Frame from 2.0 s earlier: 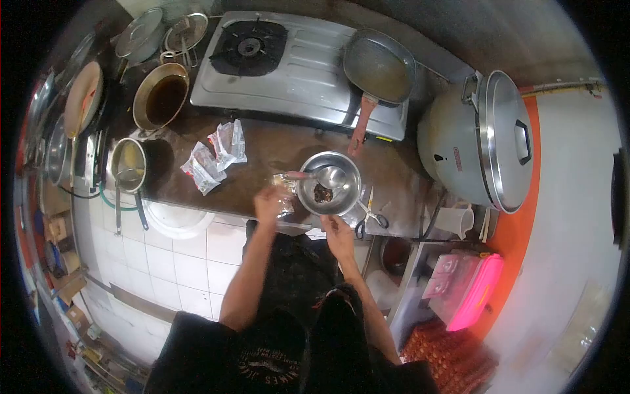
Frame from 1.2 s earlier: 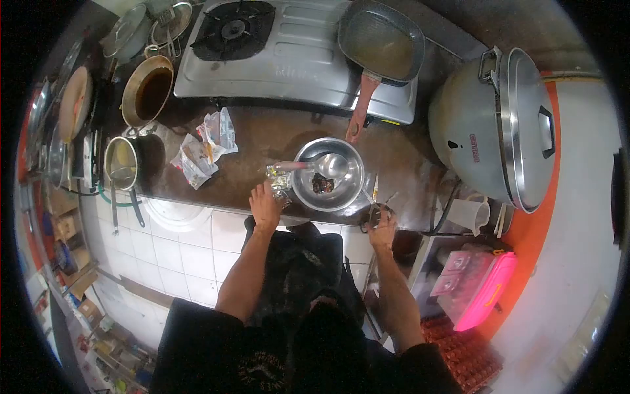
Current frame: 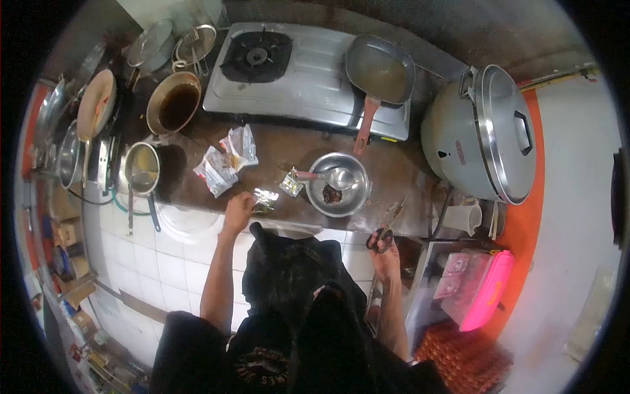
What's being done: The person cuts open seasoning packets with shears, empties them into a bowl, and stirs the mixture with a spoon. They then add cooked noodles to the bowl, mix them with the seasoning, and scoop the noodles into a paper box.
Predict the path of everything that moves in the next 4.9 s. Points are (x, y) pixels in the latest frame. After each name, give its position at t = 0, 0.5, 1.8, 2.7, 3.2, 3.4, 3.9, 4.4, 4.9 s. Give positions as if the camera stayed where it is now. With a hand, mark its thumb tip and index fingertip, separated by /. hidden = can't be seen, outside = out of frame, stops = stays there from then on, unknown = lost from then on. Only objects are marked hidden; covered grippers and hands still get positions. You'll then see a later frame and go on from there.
black-handled kitchen shears: (387, 229) (331, 237) (305, 234) (273, 210) (269, 203) (271, 203) (273, 190) stops
foil seasoning packet: (265, 199) (306, 265) (257, 194) (253, 195) (250, 197) (246, 196) (257, 197) (339, 203) (346, 197)
left hand: (255, 197)/(252, 202) (308, 244)/(301, 243) (287, 206)/(276, 172) (271, 209)/(272, 191) (261, 187)/(266, 188) (255, 187)/(260, 189) (251, 191)/(256, 191) (325, 197)/(324, 200) (326, 194)/(325, 198)
right hand: (382, 242)/(383, 230) (311, 250)/(329, 227) (292, 255)/(302, 249) (259, 215)/(270, 221) (251, 209)/(269, 210) (254, 208)/(272, 208) (276, 204)/(287, 194) (343, 205)/(335, 215) (351, 204)/(354, 201)

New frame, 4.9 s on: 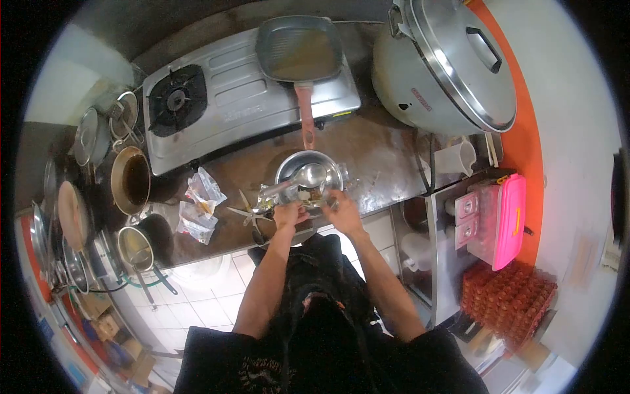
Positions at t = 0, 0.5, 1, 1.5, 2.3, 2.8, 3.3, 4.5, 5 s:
black-handled kitchen shears: (252, 216) (252, 216) (252, 216) (252, 216) (252, 216) (243, 218) (249, 226) (242, 245) (245, 241)
foil seasoning packet: (314, 202) (310, 199) (312, 198) (309, 203) (230, 208) stops
foil seasoning packet: (266, 200) (266, 200) (266, 200) (266, 200) (265, 196) (214, 240) (192, 237) (212, 215) (230, 219)
left hand: (299, 200)/(301, 203) (301, 200)/(301, 190) (306, 204)/(305, 205) (299, 209)/(297, 209) (214, 252)/(211, 246) (210, 237)/(211, 233) (185, 242)/(188, 235) (214, 225)/(213, 212) (230, 229)/(233, 217)
right hand: (325, 203)/(328, 197) (325, 201)/(322, 196) (327, 200)/(325, 196) (327, 201)/(328, 190) (260, 204)/(278, 201) (241, 232)/(251, 215) (260, 243)/(259, 219) (231, 269)/(248, 255) (229, 257)/(248, 248)

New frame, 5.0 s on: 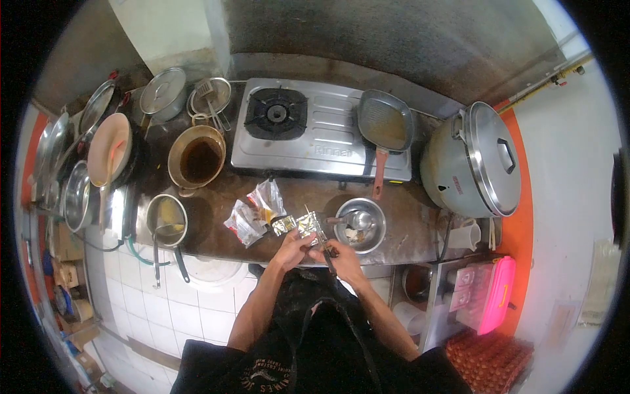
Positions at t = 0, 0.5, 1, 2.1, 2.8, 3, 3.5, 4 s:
black-handled kitchen shears: (326, 246) (322, 247) (307, 234) stops
foil seasoning packet: (310, 228) (289, 232) (331, 237) (361, 241) stops
left hand: (312, 234)/(315, 226) (293, 239)/(292, 227) (329, 231)/(326, 227) (356, 239)/(357, 242) (357, 240)/(357, 242) (356, 241)/(356, 243) (361, 239)/(360, 238) (354, 242)/(354, 244)
right hand: (314, 253)/(325, 253) (314, 256)/(324, 250) (347, 244)/(337, 248) (366, 240)/(367, 244) (367, 241)/(369, 247) (368, 240)/(370, 247) (365, 241)/(369, 247) (365, 242)/(370, 240)

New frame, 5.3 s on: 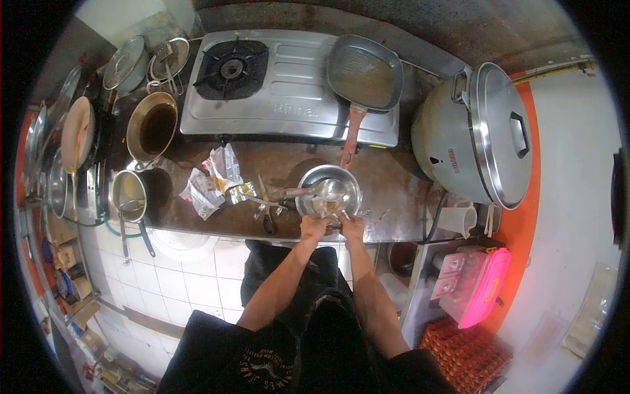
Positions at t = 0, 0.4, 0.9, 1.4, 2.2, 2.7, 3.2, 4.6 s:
foil seasoning packet: (333, 214) (333, 221) (340, 218) (287, 211) (262, 198) stops
long-handled mesh strainer: (131, 206) (131, 206) (131, 206) (131, 206) (112, 192) (96, 204) (313, 235) (183, 196)
cooked yellow noodles: (132, 190) (132, 190) (132, 190) (132, 190) (119, 194) (105, 204) (332, 226) (330, 198)
left hand: (329, 216)/(327, 219) (327, 214)/(326, 218) (328, 222)/(327, 221) (200, 228)/(201, 225) (73, 208)/(73, 208) (51, 256)/(48, 244) (263, 253)/(245, 228) (177, 257)/(210, 263)
right hand: (339, 211)/(340, 216) (342, 215)/(342, 222) (343, 224)/(343, 225) (289, 219)/(290, 214) (281, 236)/(285, 226) (193, 280)/(185, 242) (273, 245)/(270, 229) (212, 279)/(189, 274)

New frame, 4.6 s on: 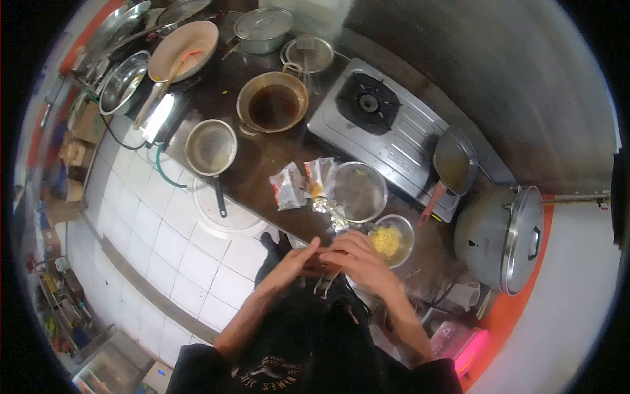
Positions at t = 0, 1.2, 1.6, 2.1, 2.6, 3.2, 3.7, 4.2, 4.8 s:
steel mixing bowl: (390, 241) (390, 241) (390, 241) (390, 241) (394, 242) (395, 245) (396, 251) stops
metal spoon with reddish handle: (377, 230) (377, 230) (371, 233) (400, 248) (393, 258) (391, 264) (391, 260) (397, 272) (392, 268)
long-handled mesh strainer: (356, 192) (210, 128) stops
cooked yellow noodles: (385, 241) (385, 241) (385, 241) (382, 242) (391, 238) (390, 247) (389, 249) (390, 250) (390, 258)
left hand: (316, 237)/(331, 253) (230, 159)/(229, 162) (232, 180)/(231, 181) (366, 247)/(363, 239) (375, 248)/(373, 236) (378, 253)/(375, 242) (376, 261)/(375, 248) stops
right hand: (339, 268)/(324, 256) (363, 250)/(368, 247) (372, 222)/(377, 225) (404, 257)/(412, 251) (405, 271)/(403, 266) (407, 282)/(407, 273) (399, 273)/(400, 266) (409, 285)/(409, 279) (404, 286)/(404, 277)

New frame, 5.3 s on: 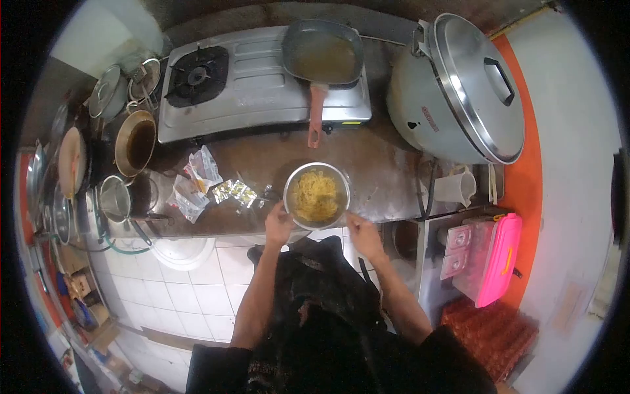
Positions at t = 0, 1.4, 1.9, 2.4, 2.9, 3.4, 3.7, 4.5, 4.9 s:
metal spoon with reddish handle: (338, 208) (330, 222) (320, 206) (331, 225) (337, 198) (337, 207) (340, 197) (324, 207) (347, 194)
cooked yellow noodles: (315, 195) (313, 201) (316, 187) (316, 205) (315, 191) (320, 199) (318, 192) (322, 180) (315, 193)
right hand: (347, 222)/(344, 212) (341, 236)/(336, 225) (331, 219)/(330, 211) (341, 237)/(338, 225) (347, 212)/(346, 202) (344, 223)/(342, 210) (348, 213)/(347, 205) (332, 221)/(329, 210) (348, 204)/(347, 196)

